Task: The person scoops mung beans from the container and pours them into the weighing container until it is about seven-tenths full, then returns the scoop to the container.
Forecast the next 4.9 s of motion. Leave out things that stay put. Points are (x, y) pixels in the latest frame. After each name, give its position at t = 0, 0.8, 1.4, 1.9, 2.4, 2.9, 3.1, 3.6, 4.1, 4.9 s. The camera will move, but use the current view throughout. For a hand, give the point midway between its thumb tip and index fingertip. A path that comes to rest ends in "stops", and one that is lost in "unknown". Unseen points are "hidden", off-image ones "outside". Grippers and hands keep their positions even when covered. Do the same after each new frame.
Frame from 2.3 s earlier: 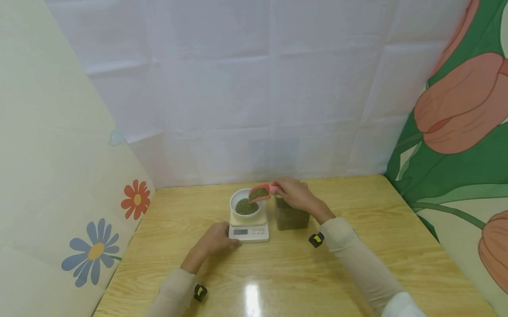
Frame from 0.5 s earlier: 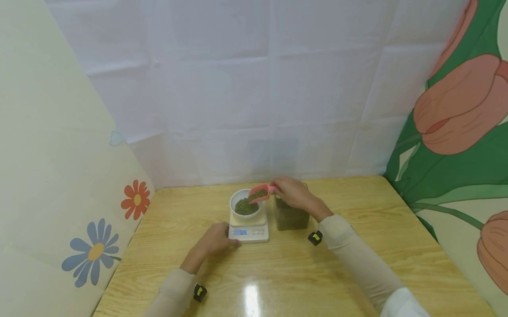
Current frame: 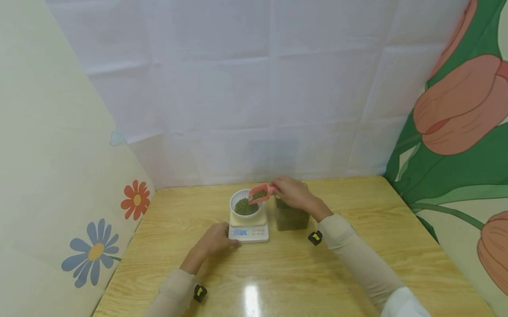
pink plastic scoop: (262, 193) (260, 193) (260, 194) (260, 194) (261, 193) (262, 193) (262, 192) (265, 191) (269, 189) (281, 187)
right hand: (272, 192) (270, 194) (269, 193) (269, 192) (269, 191) (270, 191) (271, 191) (276, 190) (281, 190) (293, 187)

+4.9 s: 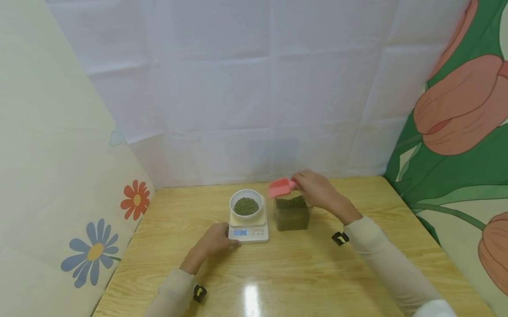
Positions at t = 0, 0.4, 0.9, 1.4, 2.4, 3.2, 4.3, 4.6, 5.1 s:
pink plastic scoop: (282, 187) (289, 185) (296, 186) (299, 190) (296, 194) (294, 196) (292, 198) stops
right hand: (294, 188) (302, 186) (308, 186) (309, 188) (306, 192) (306, 196) (302, 196) (301, 196) (297, 198)

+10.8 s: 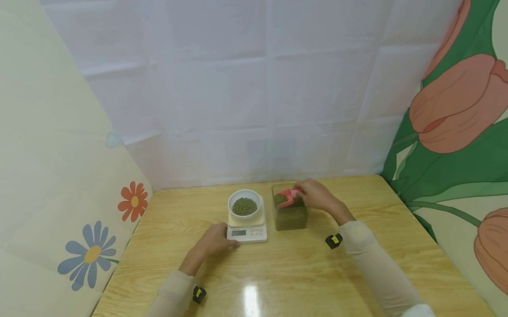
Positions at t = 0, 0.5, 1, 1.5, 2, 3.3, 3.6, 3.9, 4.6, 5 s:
pink plastic scoop: (287, 196) (288, 196) (289, 194) (290, 193) (291, 191) (291, 188) (291, 186) (290, 184) (284, 182) (277, 182)
right hand: (295, 195) (297, 196) (300, 193) (302, 191) (303, 190) (305, 187) (305, 186) (303, 184) (299, 183) (291, 184)

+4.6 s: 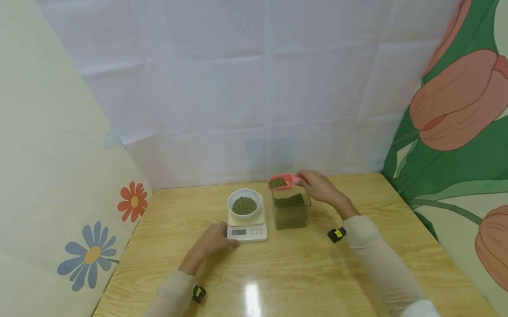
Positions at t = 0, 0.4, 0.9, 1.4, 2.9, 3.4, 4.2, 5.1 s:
pink plastic scoop: (283, 181) (277, 181) (270, 183) (266, 185) (260, 191) stops
right hand: (298, 182) (291, 183) (284, 184) (279, 185) (271, 190) stops

